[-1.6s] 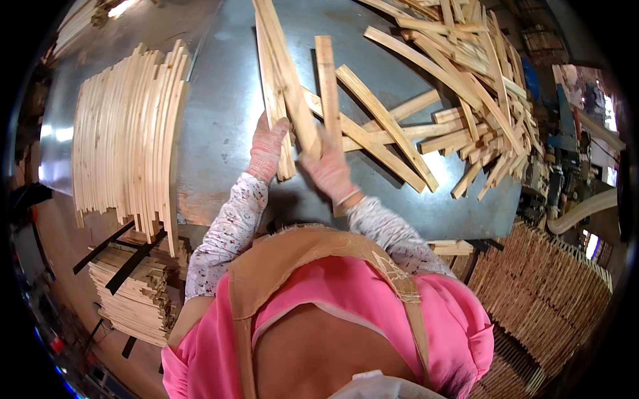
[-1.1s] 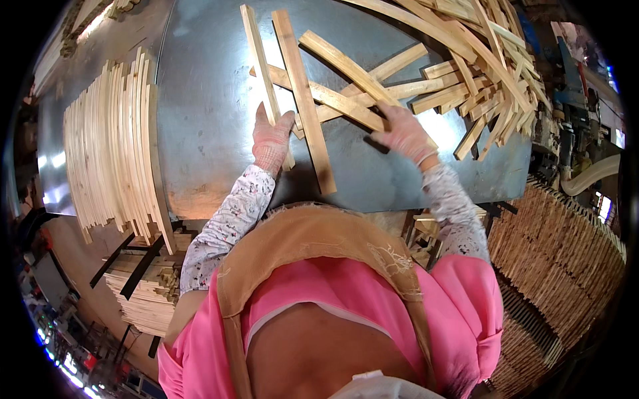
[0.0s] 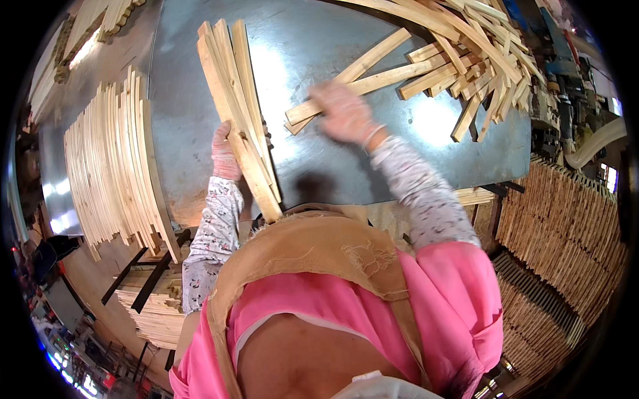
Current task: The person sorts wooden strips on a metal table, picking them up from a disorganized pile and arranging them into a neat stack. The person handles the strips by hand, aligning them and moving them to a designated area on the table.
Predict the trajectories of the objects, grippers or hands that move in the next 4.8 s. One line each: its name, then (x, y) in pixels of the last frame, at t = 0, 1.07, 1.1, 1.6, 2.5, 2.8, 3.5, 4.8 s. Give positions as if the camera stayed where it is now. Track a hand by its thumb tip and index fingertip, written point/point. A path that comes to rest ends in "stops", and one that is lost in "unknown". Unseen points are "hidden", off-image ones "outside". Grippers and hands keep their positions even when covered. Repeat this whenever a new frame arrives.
bunch of pale wooden strips: (238, 115) (171, 172) (171, 172) (171, 172) (171, 172) (171, 172) (178, 173) (151, 177)
tan wooden strip: (351, 74) (243, 85) (243, 85) (197, 92) hidden hidden hidden hidden
knotted wooden strip: (367, 85) (269, 71) (270, 71) (257, 76) (247, 105) (246, 94) (234, 100) (255, 69)
left hand: (224, 122)/(252, 117) (256, 123)/(273, 123) (256, 123)/(271, 123) (227, 148)/(207, 133) (145, 217)/(138, 212) (184, 249)/(188, 247) (183, 229)/(175, 229) (131, 202)/(110, 198)
right hand: (324, 112)/(315, 93) (252, 58)/(273, 52) (253, 56)/(272, 52) (251, 61)/(254, 62) (260, 71)/(247, 67) (276, 78)/(265, 66) (190, 171)/(196, 148) (303, 74)/(297, 58)

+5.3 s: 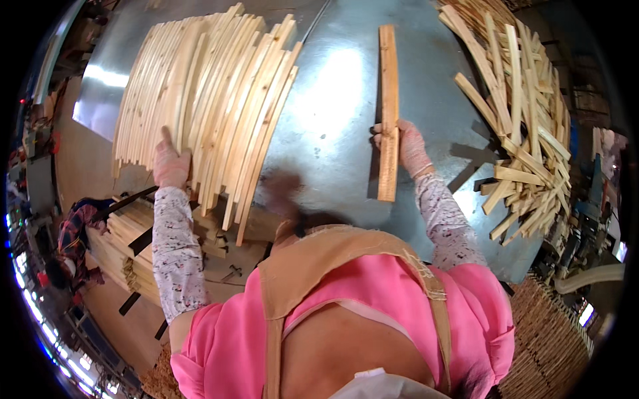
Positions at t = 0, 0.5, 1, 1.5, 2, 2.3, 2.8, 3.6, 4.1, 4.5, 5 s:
knotted wooden strip: (388, 112) (385, 116) (383, 115) (384, 115) (387, 114) (387, 113) (373, 113) (373, 111) (372, 146) (371, 174) (369, 208)
long pale wooden strip: hidden hidden hidden hidden (229, 88) (234, 88) (264, 75) (498, 127) (498, 127) (504, 142) (457, 143)
left hand: (187, 148)/(164, 125) (180, 140)/(158, 136) (195, 134)/(177, 135) (197, 159)/(186, 140) (209, 158)/(197, 150) (215, 167)/(203, 160) (227, 171)/(258, 164) (195, 165)/(182, 163) (179, 175)/(157, 157) (361, 124)/(357, 91) (424, 172)/(414, 161)
right hand: (398, 122)/(384, 125) (386, 132)/(381, 129) (381, 131)/(378, 125) (382, 130)/(378, 127) (386, 126)/(382, 124) (388, 125)/(384, 123) (370, 116)/(384, 100) (358, 137)/(385, 113) (291, 170)/(291, 145) (481, 131)/(480, 128) (508, 160)/(511, 146)

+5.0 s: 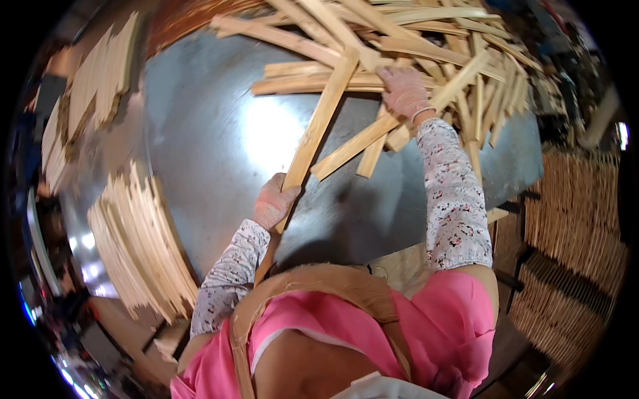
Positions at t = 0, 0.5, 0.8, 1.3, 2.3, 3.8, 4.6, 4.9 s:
knotted wooden strip: (268, 257) (194, 227) hidden hidden hidden hidden hidden hidden
long pale wooden strip: (319, 125) (184, 193) (176, 222) (127, 238) hidden hidden hidden hidden
pair of long wooden strips: hidden hidden hidden hidden (371, 166) (316, 246) (183, 244) (188, 256)
pair of reddish wooden strips: hidden hidden hidden hidden hidden hidden (278, 178) (258, 199)
left hand: (296, 188)/(288, 182) (190, 214)/(202, 211) (194, 253)/(197, 249) (155, 274)/(152, 270) (348, 206)/(333, 194) (279, 283)/(274, 271) (209, 271)/(190, 266) (268, 240)/(274, 231)
right hand: (387, 86)/(378, 70) (225, 247)/(226, 221) (167, 228)/(171, 225) (208, 214)/(204, 193) (417, 165)/(426, 155) (356, 213)/(343, 186) (256, 190)/(256, 195) (254, 213)/(261, 205)

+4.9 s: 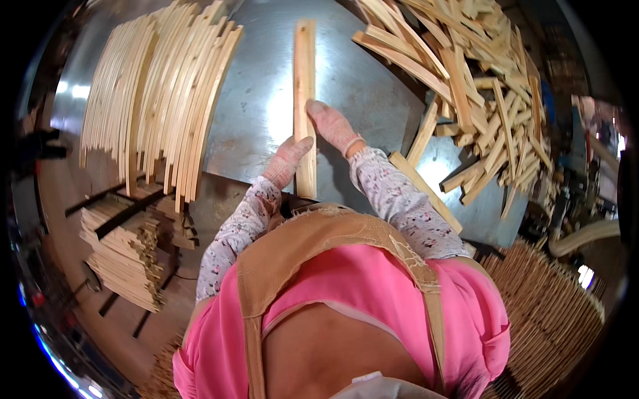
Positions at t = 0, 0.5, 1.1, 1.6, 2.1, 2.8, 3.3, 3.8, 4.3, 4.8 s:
pair of reddish wooden strips: (306, 105) (213, 105) (208, 112) (208, 112) (208, 112) hidden hidden hidden hidden hidden
yellowish wooden strip: (424, 192) (418, 178) (322, 94) (240, 63) (245, 49) (411, 12) outside (343, 27) (282, 95) (242, 89)
slim wooden strip: hidden hidden (388, 52) (248, 83) (242, 82) (234, 82) stops
broad flat wooden strip: hidden hidden hidden hidden hidden outside outside (354, 28) (328, 52) (269, 44)
left hand: (308, 138)/(305, 139) (237, 142)/(215, 120) (323, 108)/(315, 98) (238, 80)/(243, 72) (252, 62)/(255, 62) (379, 13)/outside (334, 6)/(332, 14) (351, 48)/(342, 43) (274, 160)/(261, 140) (254, 141)/(243, 123)
right hand: (311, 107)/(315, 108) (420, 195)/(427, 178) (409, 74)/(409, 61) (247, 98)/(259, 84) (255, 105)/(258, 99) (446, 20)/(461, 17) (429, 13)/(437, 11) (344, 74)/(345, 71) (316, 88)/(315, 92) (253, 101)/(256, 97)

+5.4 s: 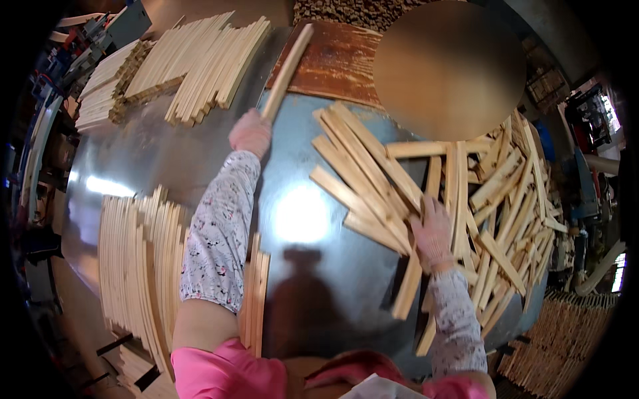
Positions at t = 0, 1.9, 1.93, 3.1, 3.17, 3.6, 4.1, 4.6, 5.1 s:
broad flat wooden strip: (284, 78) (275, 93) (275, 93) hidden hidden hidden hidden hidden hidden
pair of pale wooden strips: hidden (356, 286) (329, 294) (266, 344) (266, 344) (266, 344) hidden hidden hidden
smooth flat wooden strip: hidden (457, 191) (457, 188) (302, 281) (297, 284) (253, 317) (331, 370) (484, 365) (471, 349)
small bunch of wooden strips: hidden (385, 204) (385, 204) (389, 195) (391, 199) (350, 335) hidden hidden hidden
wide tan wooden strip: hidden hidden hidden hidden hidden hidden hidden (447, 320) (414, 319)
left hand: (264, 119)/(253, 122) (350, 324)/(336, 314) (334, 334)/(317, 324) (302, 348)/(307, 319) (299, 350)/(304, 324) (266, 367)/(269, 341) (341, 383)/(339, 360) (449, 349)/(458, 333) (436, 340)/(443, 321)
right hand: (413, 215)/(425, 195) (445, 222)/(460, 206) (449, 218)/(462, 204) (399, 232)/(413, 202) (401, 232)/(416, 202) (337, 347)/(344, 334) (347, 359)/(337, 353) (467, 370)/(468, 367) (459, 356)/(459, 354)

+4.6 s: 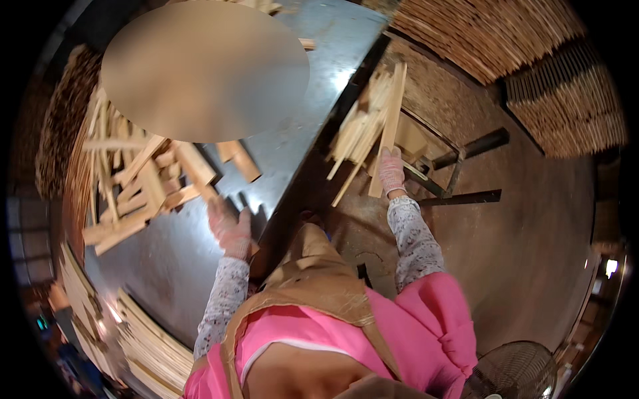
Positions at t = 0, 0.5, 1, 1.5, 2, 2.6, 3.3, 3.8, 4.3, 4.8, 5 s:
smooth flat wooden strip: (390, 125) (373, 130) hidden hidden hidden hidden hidden hidden hidden hidden hidden
wide tan wooden strip: (215, 202) (210, 233) (205, 278) (168, 287) (159, 321) (156, 332) stops
thin yellowish wooden strip: hidden hidden hidden (104, 240) (104, 240) (110, 224) (153, 319) (150, 335) stops
light curved wooden strip: hidden hidden hidden hidden hidden hidden (141, 201) (137, 241) (148, 295) (156, 304) (148, 301)
light flat wooden strip: hidden hidden hidden hidden hidden (126, 265) (126, 265) (126, 265) (126, 265) (121, 281) (111, 267)
left hand: (244, 214)/(218, 200) (229, 224)/(203, 213) (234, 337)/(221, 322) (202, 337)/(185, 336) (207, 354)/(188, 352) (161, 283)/(157, 276) (204, 351)/(187, 353) (172, 303)/(167, 299) (163, 303)/(170, 305) (171, 310)/(176, 315) (164, 305)/(161, 309)
right hand: (375, 158)/(374, 153) (370, 151)/(371, 149) (310, 248)/(310, 248) (157, 294)/(163, 284) (179, 334)/(176, 321) (156, 244)/(146, 220) (161, 198)/(155, 174) (153, 251)/(143, 232) (145, 269)/(134, 253) (145, 280)/(130, 267) (137, 272)/(125, 258)

